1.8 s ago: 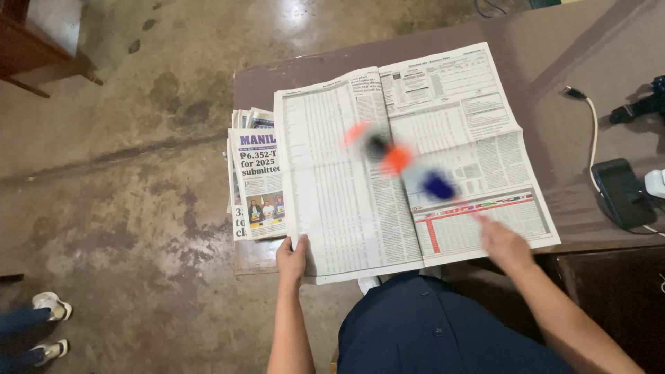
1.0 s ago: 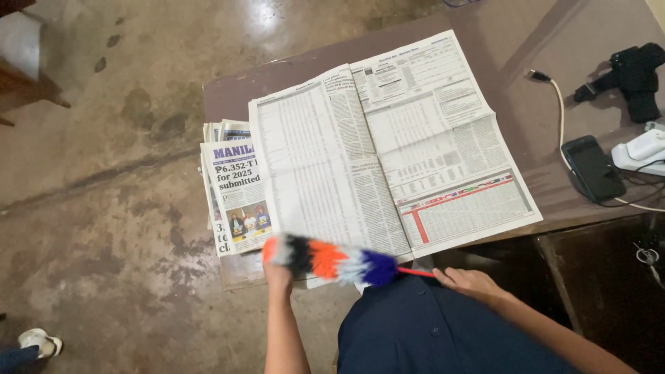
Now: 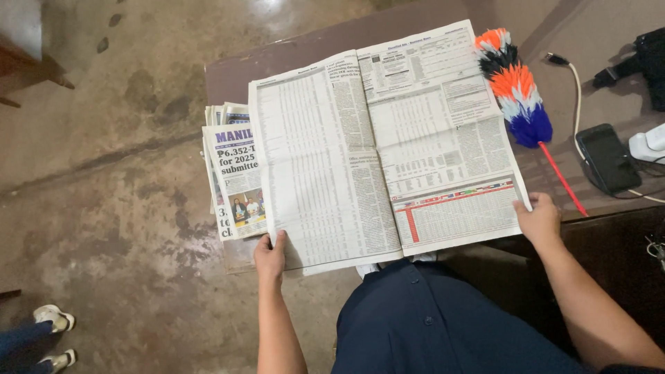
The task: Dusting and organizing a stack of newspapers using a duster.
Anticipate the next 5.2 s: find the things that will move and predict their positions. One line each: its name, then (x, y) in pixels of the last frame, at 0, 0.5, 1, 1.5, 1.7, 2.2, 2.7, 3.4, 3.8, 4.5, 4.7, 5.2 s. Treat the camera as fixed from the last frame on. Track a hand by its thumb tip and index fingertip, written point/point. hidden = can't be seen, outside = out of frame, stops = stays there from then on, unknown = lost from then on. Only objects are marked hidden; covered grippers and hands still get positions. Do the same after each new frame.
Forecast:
multicolored feather duster: (521, 102) (521, 102) (521, 102) (521, 102) (521, 102) (512, 93) (336, 160) (472, 89) (366, 206) (510, 102) stops
'We are family' newspaper: (379, 150) (379, 149) (375, 157) (378, 152) (380, 152) (381, 152) (389, 150) (393, 150) (391, 148) (380, 155) stops
left hand: (280, 234)/(282, 236) (280, 233)/(280, 234) (356, 199)/(332, 187) (289, 210)/(283, 215) (278, 212)/(273, 215) (287, 229)/(282, 240) (298, 226)/(297, 239) (294, 228)/(296, 236) (289, 227)/(293, 233) (270, 227)/(274, 234) stops
right hand: (519, 203)/(532, 198) (528, 198)/(536, 198) (392, 212)/(395, 203) (429, 217)/(436, 190) (447, 209)/(454, 182) (528, 190)/(531, 186) (427, 204)/(403, 181) (492, 166)/(492, 156) (456, 252)/(437, 237) (516, 199)/(526, 191) (503, 209)/(524, 202) (517, 217)/(525, 212)

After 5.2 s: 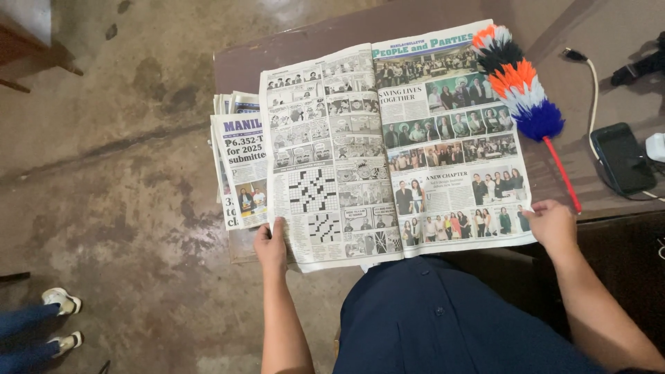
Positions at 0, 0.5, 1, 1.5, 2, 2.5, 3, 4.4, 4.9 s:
multicolored feather duster: (524, 96) (524, 96) (524, 96) (524, 96) (524, 96) (533, 94) (341, 171) (506, 117) (557, 105)
'We are family' newspaper: (388, 148) (391, 147) (387, 149) (397, 149) (401, 151) (395, 150) (401, 144) stops
left hand: (278, 221)/(280, 228) (281, 218)/(284, 225) (285, 221)/(286, 230) (294, 227)/(290, 217) (284, 212)/(292, 216) (281, 222)/(285, 226) (291, 221)/(294, 225) (288, 226)/(291, 226) (277, 223)/(280, 224)
right hand: (527, 216)/(536, 211) (507, 173)/(506, 169) (495, 178)/(500, 172) (384, 219)/(372, 206) (446, 222)/(447, 220) (550, 196)/(559, 186) (432, 210)/(427, 203) (529, 219)/(532, 206) (584, 206)/(592, 183)

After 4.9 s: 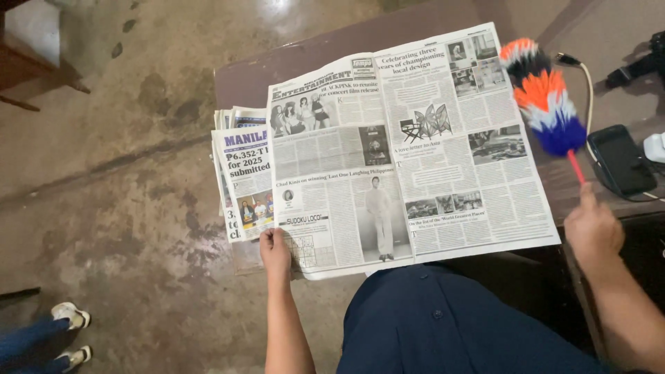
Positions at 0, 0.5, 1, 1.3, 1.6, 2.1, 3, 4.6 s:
multicolored feather duster: (549, 108) (534, 92) (534, 92) (534, 92) (534, 92) (534, 92) (397, 92) (494, 142)
'We are family' newspaper: (397, 154) (394, 151) (394, 153) (394, 153) (355, 165) (354, 169) (363, 177) (350, 168)
left hand: (277, 232)/(281, 233) (282, 235)/(287, 237) (282, 234)/(286, 236) (282, 235)/(286, 236) (288, 231)/(288, 234) (286, 226)/(290, 228) (326, 241)/(323, 244) (349, 201)/(331, 179)
right hand: (582, 207)/(588, 184) (532, 192)/(548, 182) (528, 191)/(536, 184) (502, 186)/(506, 177) (368, 217)/(367, 207) (441, 197)/(447, 193) (446, 155)/(442, 142) (514, 245)/(518, 227)

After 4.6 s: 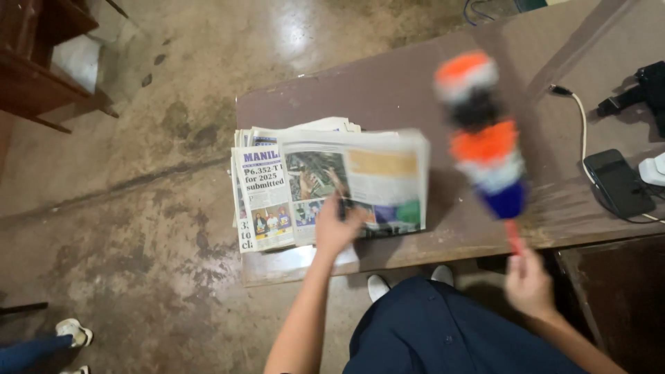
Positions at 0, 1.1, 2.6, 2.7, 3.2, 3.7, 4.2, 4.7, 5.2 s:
multicolored feather duster: (490, 161) (528, 163) (541, 110) (545, 114) (543, 120) (536, 123) (526, 125) (517, 127) (540, 124)
'We are family' newspaper: (355, 185) (437, 174) (437, 157) stops
'P6.352-T budget' newspaper: (264, 195) (264, 195) (264, 195) (264, 195) (300, 176) (303, 173) (310, 172) (323, 164) (435, 151)
left hand: (355, 213)/(338, 193) (416, 211)/(425, 217) (421, 220)/(419, 203) (405, 214)/(406, 201) (274, 228)/(245, 222) (276, 228)/(257, 221) (265, 224)/(262, 228) (275, 214)/(276, 205) (379, 190)/(376, 174)
right hand: (514, 261)/(517, 243) (538, 251)/(539, 247) (522, 199)/(524, 200) (522, 203)/(523, 198) (520, 205)/(523, 200) (518, 208)/(522, 199) (523, 207)/(527, 202) (515, 209)/(520, 207) (519, 202)/(525, 204)

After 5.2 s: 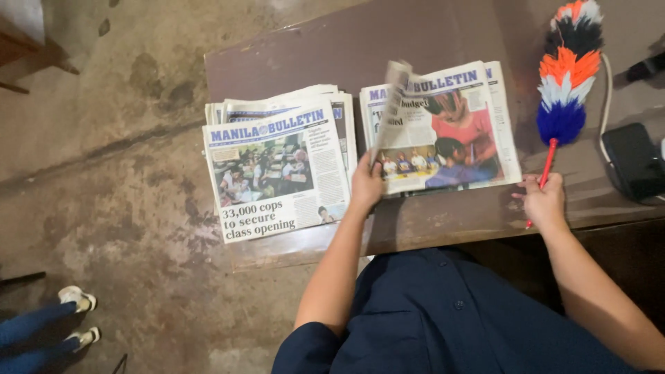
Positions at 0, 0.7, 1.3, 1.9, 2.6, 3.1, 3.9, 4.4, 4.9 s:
multicolored feather duster: (567, 86) (549, 89) (413, 152) (513, 100) (543, 75) (536, 78) (516, 75) (503, 56) (550, 48)
'33,000 cops' newspaper: (279, 172) (279, 172) (279, 172) (283, 171) (285, 172) (284, 173) (281, 158) (396, 120) (446, 132)
left hand: (375, 168)/(371, 149) (396, 169)/(380, 148) (260, 213)/(223, 218) (253, 218)/(224, 218) (238, 231)/(231, 235) (229, 222)/(219, 221) (232, 219)/(221, 199) (329, 182)/(319, 160) (382, 180)/(371, 163)
right hand: (530, 176)/(537, 179) (526, 179)/(534, 181) (463, 221)/(469, 221) (509, 188)/(522, 195) (530, 177)/(539, 173) (540, 178)/(543, 173) (511, 177)/(526, 173) (489, 158)/(493, 153) (524, 157)/(536, 150)

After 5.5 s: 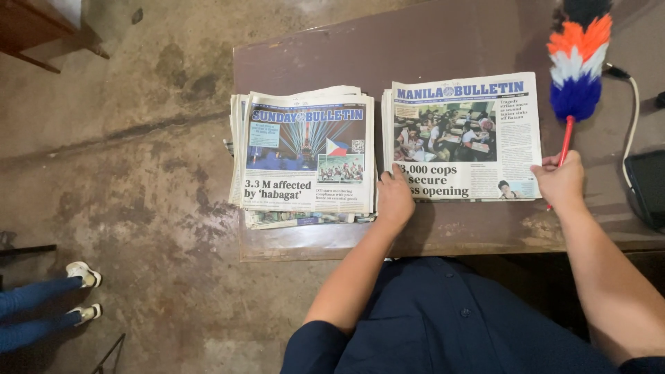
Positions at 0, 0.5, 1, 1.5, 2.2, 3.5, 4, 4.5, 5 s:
multicolored feather duster: (578, 62) (578, 64) (583, 69) (486, 78) (440, 82) (595, 51) (576, 67) (569, 78) (521, 81)
Sunday Bulletin 'habagat' newspaper: (308, 154) (308, 154) (308, 149) (310, 151) (333, 136) (469, 130) (470, 134) (463, 134) (463, 134)
left hand: (400, 191)/(391, 165) (382, 187)/(388, 163) (277, 185)/(249, 180) (278, 188)/(245, 178) (282, 182)/(274, 163) (397, 164)/(390, 152) (393, 172)/(389, 153) (280, 175)/(251, 178) (269, 184)/(259, 189)
right hand: (537, 168)/(555, 161) (537, 167)/(553, 161) (536, 171)/(552, 166) (486, 178)/(499, 177) (446, 181)/(452, 182) (534, 167)/(550, 161) (533, 173)/(548, 170) (528, 183)/(549, 187) (495, 188)/(513, 184)

